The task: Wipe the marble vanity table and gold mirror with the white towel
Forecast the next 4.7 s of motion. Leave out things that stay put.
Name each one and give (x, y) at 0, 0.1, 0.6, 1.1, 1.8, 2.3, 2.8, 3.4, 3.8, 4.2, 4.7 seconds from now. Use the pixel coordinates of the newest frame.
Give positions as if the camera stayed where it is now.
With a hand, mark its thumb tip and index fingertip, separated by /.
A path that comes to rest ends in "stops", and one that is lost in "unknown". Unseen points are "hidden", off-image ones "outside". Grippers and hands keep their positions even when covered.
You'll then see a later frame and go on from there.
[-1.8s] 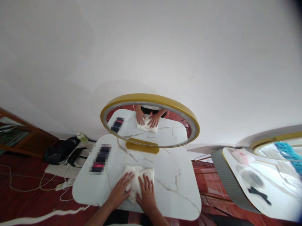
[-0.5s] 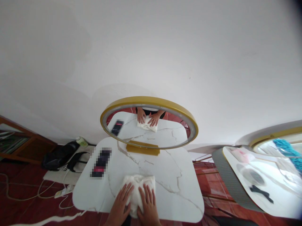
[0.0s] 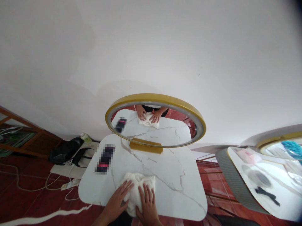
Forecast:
white folded towel: (137, 190) (134, 189) (130, 170) (131, 158) (125, 188) (141, 191) (158, 196) (159, 181) (159, 166) (159, 164) (158, 167)
left hand: (128, 200)/(133, 186) (125, 198)/(130, 184) (123, 175)/(127, 164) (125, 163)/(128, 153) (116, 195)/(120, 182) (130, 203)/(136, 186) (148, 207)/(155, 190) (149, 191)/(156, 176) (151, 173)/(156, 161) (152, 170)/(156, 158) (150, 174)/(155, 162)
right hand: (138, 207)/(140, 188) (134, 206)/(137, 187) (131, 181)/(133, 167) unknown

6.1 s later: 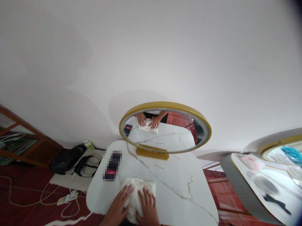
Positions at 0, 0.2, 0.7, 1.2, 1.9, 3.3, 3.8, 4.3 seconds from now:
white folded towel: (136, 196) (129, 196) (131, 184) (132, 172) (129, 196) (143, 201) (159, 201) (181, 201)
left hand: (127, 205)/(132, 191) (120, 205)/(126, 191) (122, 192)/(128, 178) (125, 178)/(130, 165) (120, 205)/(125, 191) (135, 213)/(140, 195) (151, 215)/(156, 195) (174, 214)/(177, 196)
right hand: (138, 214)/(140, 191) (133, 213)/(134, 192) (133, 197)/(135, 180) (134, 182)/(135, 167) (132, 213)/(133, 191) (152, 220)/(148, 196) (166, 221)/(162, 197) (191, 223)/(183, 198)

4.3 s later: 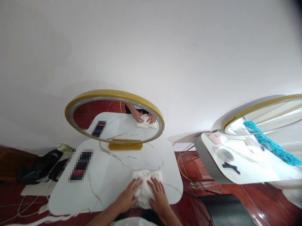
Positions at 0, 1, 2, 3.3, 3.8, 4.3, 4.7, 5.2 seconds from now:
white folded towel: (146, 186) (169, 168) (163, 147) (163, 172) (162, 181) (158, 157) (157, 147) (157, 150)
left hand: (138, 198)/(142, 182) (162, 177)/(165, 164) (158, 152)/(160, 143) (157, 181)/(159, 168) (155, 190)/(158, 176) (151, 161)/(155, 152) (151, 149)/(154, 142) (151, 153)/(154, 144)
right hand: (154, 202)/(149, 182) (176, 178)/(170, 164) (168, 153)/(164, 142) (171, 183)/(165, 167) (166, 192)/(164, 176) (160, 164)/(160, 152) (158, 152)/(158, 143) (159, 154)/(159, 144)

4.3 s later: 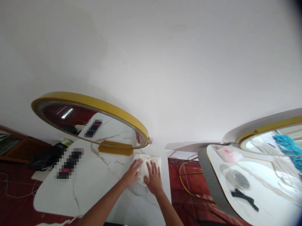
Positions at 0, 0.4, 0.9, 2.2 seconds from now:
white folded towel: (145, 168) (147, 156) (146, 159) (135, 200)
left hand: (137, 172)/(143, 161) (139, 157)/(144, 149) (138, 162)/(143, 152) (122, 213)/(132, 193)
right hand: (146, 176)/(148, 163) (148, 162)/(148, 151) (148, 164)/(149, 153) (138, 212)/(138, 194)

